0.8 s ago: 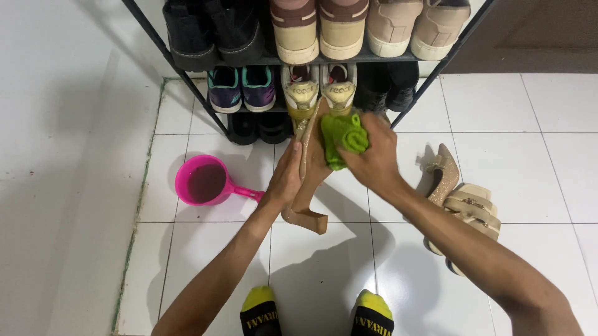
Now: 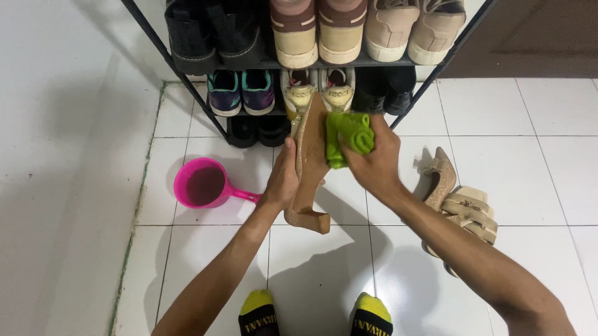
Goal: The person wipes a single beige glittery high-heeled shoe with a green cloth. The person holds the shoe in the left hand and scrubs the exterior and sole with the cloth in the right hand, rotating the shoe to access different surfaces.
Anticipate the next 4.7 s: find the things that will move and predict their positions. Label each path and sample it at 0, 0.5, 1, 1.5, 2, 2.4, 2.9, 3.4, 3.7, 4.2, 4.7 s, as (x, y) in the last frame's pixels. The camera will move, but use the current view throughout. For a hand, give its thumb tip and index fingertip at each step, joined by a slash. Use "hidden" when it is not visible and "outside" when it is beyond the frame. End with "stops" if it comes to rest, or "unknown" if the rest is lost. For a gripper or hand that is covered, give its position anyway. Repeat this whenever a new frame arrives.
beige glittery high-heeled shoe: (311, 163) (302, 153) (298, 142) (306, 155) (306, 151) (306, 153) (305, 149) (306, 155) (306, 153) (308, 162) (309, 160)
green cloth: (348, 138) (333, 164) (324, 182) (337, 155) (323, 192) (336, 154) (323, 183) (328, 154) (325, 177) (330, 155) (325, 172)
left hand: (284, 139)/(298, 129) (276, 123)/(306, 123) (273, 116)/(297, 111) (283, 132)/(292, 127) (277, 125)/(282, 120) (281, 126)/(287, 123) (279, 118)/(287, 116) (287, 120)/(294, 115) (282, 126)/(286, 124) (304, 141)/(310, 118) (303, 131)/(314, 122)
right hand: (347, 137)/(355, 123) (336, 164)/(342, 155) (330, 186)/(324, 177) (338, 155)/(334, 146) (332, 192)/(315, 180) (338, 150)/(336, 139) (331, 184)/(316, 170) (327, 157)/(324, 141) (325, 178)/(317, 162) (329, 159)/(324, 138) (329, 172)/(322, 154)

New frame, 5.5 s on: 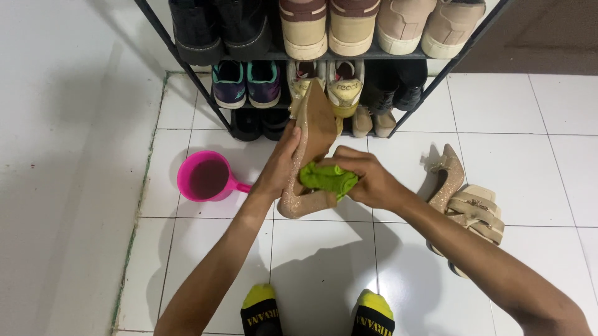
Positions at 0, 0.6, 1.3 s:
left hand: (303, 119)/(297, 111) (300, 134)/(302, 131) (299, 127)/(298, 126)
right hand: (330, 183)/(317, 166) (339, 187)/(323, 176) (336, 182)/(307, 167)

